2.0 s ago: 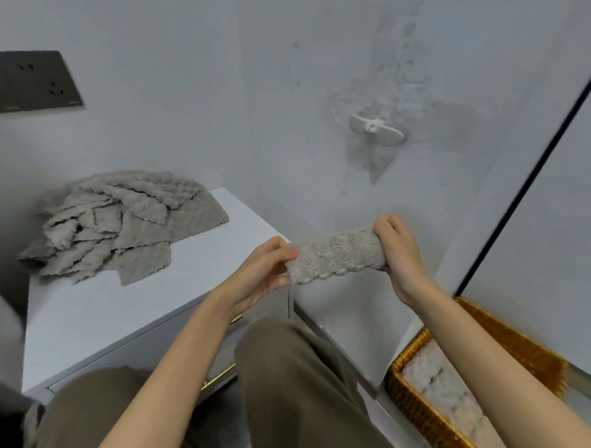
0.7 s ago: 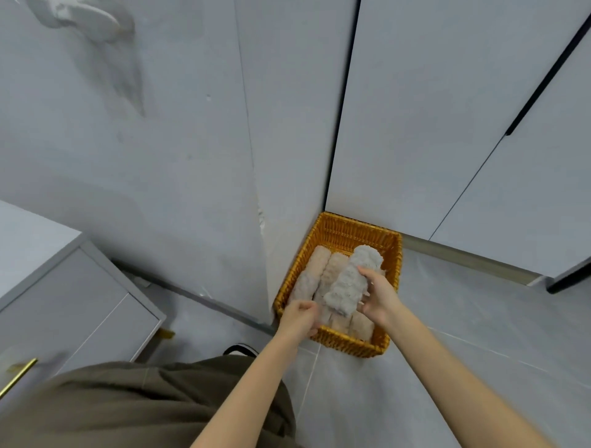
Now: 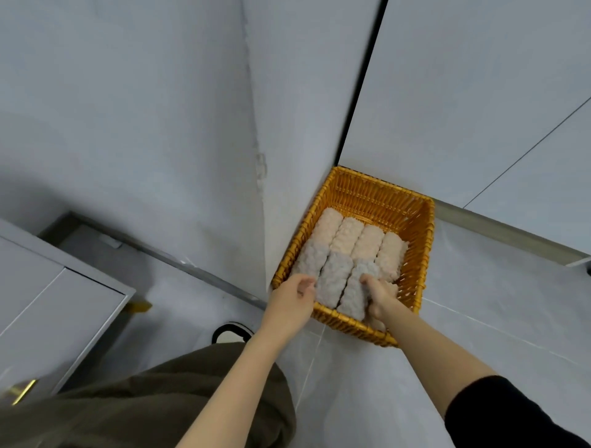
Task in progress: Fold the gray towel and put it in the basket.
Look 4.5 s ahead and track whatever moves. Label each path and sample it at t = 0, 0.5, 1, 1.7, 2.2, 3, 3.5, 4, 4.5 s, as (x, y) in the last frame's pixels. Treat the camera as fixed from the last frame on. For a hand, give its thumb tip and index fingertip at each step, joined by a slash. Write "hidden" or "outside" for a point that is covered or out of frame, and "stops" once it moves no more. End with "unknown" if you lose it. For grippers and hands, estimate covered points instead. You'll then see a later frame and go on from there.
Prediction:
gray textured towel: (357, 288) (353, 289) (353, 291) (356, 311) (356, 311) hidden hidden hidden hidden
left hand: (310, 282)/(314, 274) (308, 283)/(315, 275) (307, 279)/(314, 274) (261, 254)/(275, 239) unknown
right hand: (357, 281)/(363, 282) (350, 282)/(365, 254) (338, 303)/(359, 268) (318, 276)/(303, 256) outside outside outside outside outside

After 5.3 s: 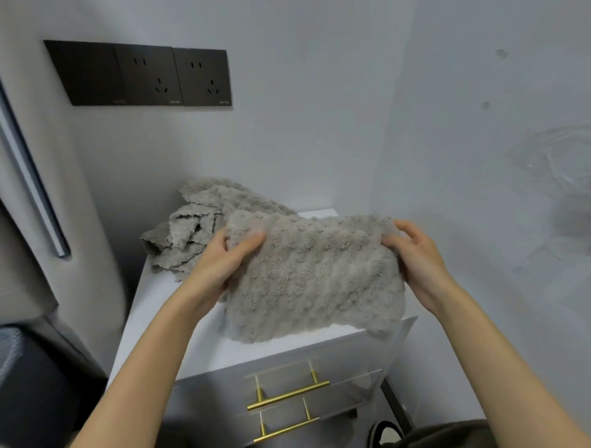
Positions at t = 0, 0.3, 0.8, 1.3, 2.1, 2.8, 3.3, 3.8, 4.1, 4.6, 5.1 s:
gray textured towel: (314, 272) (307, 303) (308, 298) (314, 249) (312, 293) (313, 292) (312, 296) (322, 297) (336, 284) (345, 281) (345, 275)
left hand: (265, 234)/(257, 231) (253, 281)/(246, 237) (251, 272)/(254, 255) (219, 214)/(224, 234) (242, 273)/(226, 291) (233, 268)/(227, 277) (246, 264)/(232, 248) (294, 276)/(273, 274) (316, 287)/(305, 295) (326, 295)/(311, 286) (331, 313)/(339, 295)
right hand: (380, 239)/(376, 226) (375, 291)/(390, 248) (382, 281)/(374, 264) (408, 217)/(402, 230) (376, 276)/(403, 291) (390, 273)/(400, 284) (371, 280)/(397, 296) (396, 279)/(393, 263) (400, 230)/(394, 216) (356, 235)/(342, 225) (368, 347)/(358, 313)

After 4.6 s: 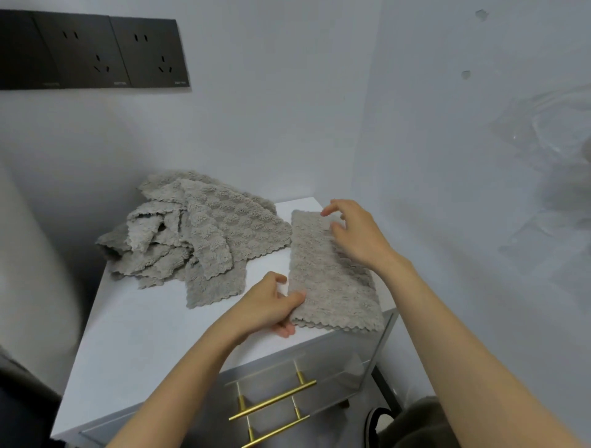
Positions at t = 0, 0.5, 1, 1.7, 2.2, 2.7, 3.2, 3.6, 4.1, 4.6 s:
left hand: (307, 290)/(291, 281) (313, 310)/(321, 290) (307, 326)/(314, 292) (301, 295)/(286, 310) (314, 310)/(328, 295) (302, 298)/(310, 295) (304, 272)/(295, 278) (298, 288)/(315, 278) (312, 292)/(309, 286) (304, 281)/(302, 290)
right hand: (337, 223)/(321, 214) (354, 343)/(342, 307) (365, 304)/(363, 311) (369, 290)/(368, 285) (362, 309)/(346, 305) (378, 299)/(364, 291) (372, 286)/(375, 281) (367, 284)/(351, 275) (355, 300)/(339, 282) (366, 281)/(351, 273)

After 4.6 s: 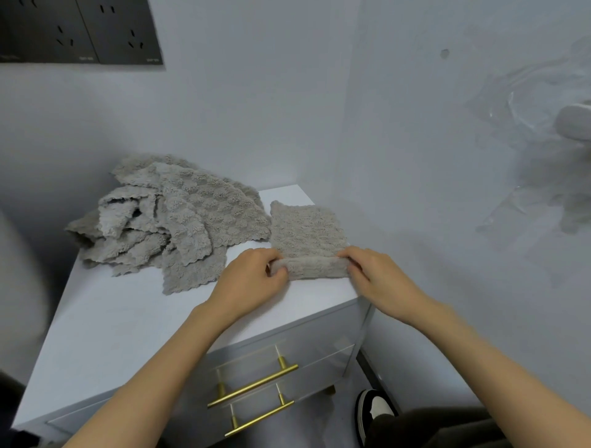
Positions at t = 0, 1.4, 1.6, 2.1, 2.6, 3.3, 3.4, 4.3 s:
gray textured towel: (308, 245) (314, 254) (319, 256) (320, 257) (316, 252) (322, 254) (324, 260) (325, 277)
left hand: (284, 265)/(282, 274) (285, 275)/(297, 263) (290, 265)/(296, 261) (291, 251)/(283, 246) (305, 270)/(310, 258) (289, 255)/(295, 252) (289, 254)/(291, 263) (289, 259)/(277, 275)
right hand: (347, 264)/(332, 257) (353, 275)/(331, 260) (358, 269)/(348, 267) (361, 258)/(361, 246) (346, 288)/(325, 264) (358, 255)/(354, 259) (358, 255)/(363, 266) (362, 254)/(372, 260)

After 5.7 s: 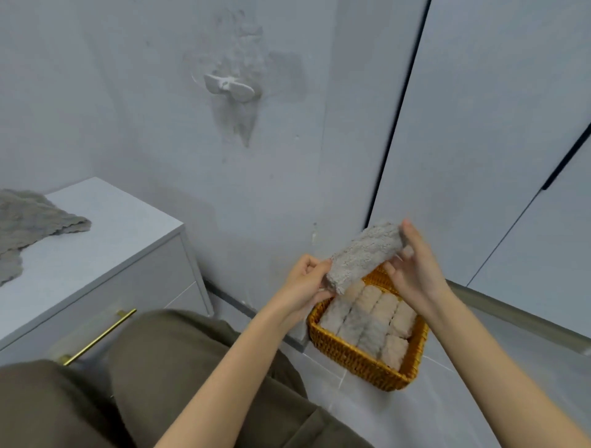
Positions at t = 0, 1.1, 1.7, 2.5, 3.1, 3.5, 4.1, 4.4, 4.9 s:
gray textured towel: (366, 256) (393, 348) (392, 350) (394, 346) (391, 348) (391, 348) hidden hidden hidden
gray textured towel: (32, 220) (32, 220) (32, 220) (32, 220) (32, 220) (32, 220) (32, 220) (32, 220) outside
left hand: (331, 261)/(326, 270) (352, 322)/(350, 315) (352, 316)/(351, 311) (350, 312)/(351, 310) (308, 270)/(312, 263) (180, 209)/(187, 199) outside outside outside
right hand: (400, 222)/(381, 224) (390, 331)/(410, 340) (398, 347)/(397, 330) (388, 344)/(386, 331) (343, 291)/(333, 278) (241, 226)/(229, 215) (66, 230)/(52, 219) (69, 237)/(56, 229) (69, 209)/(58, 204)

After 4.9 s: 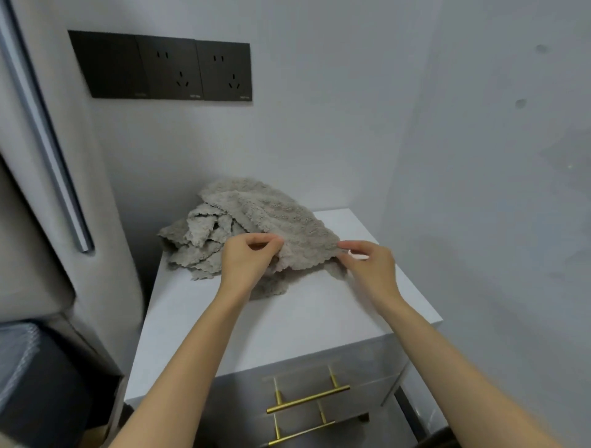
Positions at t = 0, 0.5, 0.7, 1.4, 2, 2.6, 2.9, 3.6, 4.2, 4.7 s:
gray textured towel: (282, 231) (311, 289) (320, 295) (326, 292) (327, 279) (342, 286) (345, 293) stops
left hand: (281, 238)/(281, 237) (283, 289)/(259, 279) (275, 279)/(256, 283) (260, 252)/(251, 261) (254, 245)/(257, 241) (277, 245)/(272, 247) (280, 256)/(269, 256) (277, 256)/(267, 266) (286, 260)/(271, 238) (304, 270)/(300, 245)
right hand: (341, 251)/(336, 243) (378, 287)/(366, 303) (382, 273)/(370, 276) (380, 261)/(384, 260) (404, 254)/(406, 251) (414, 243)/(419, 249) (416, 265)/(424, 263) (425, 274)/(436, 289) (414, 287)/(437, 311) (424, 275)/(422, 273)

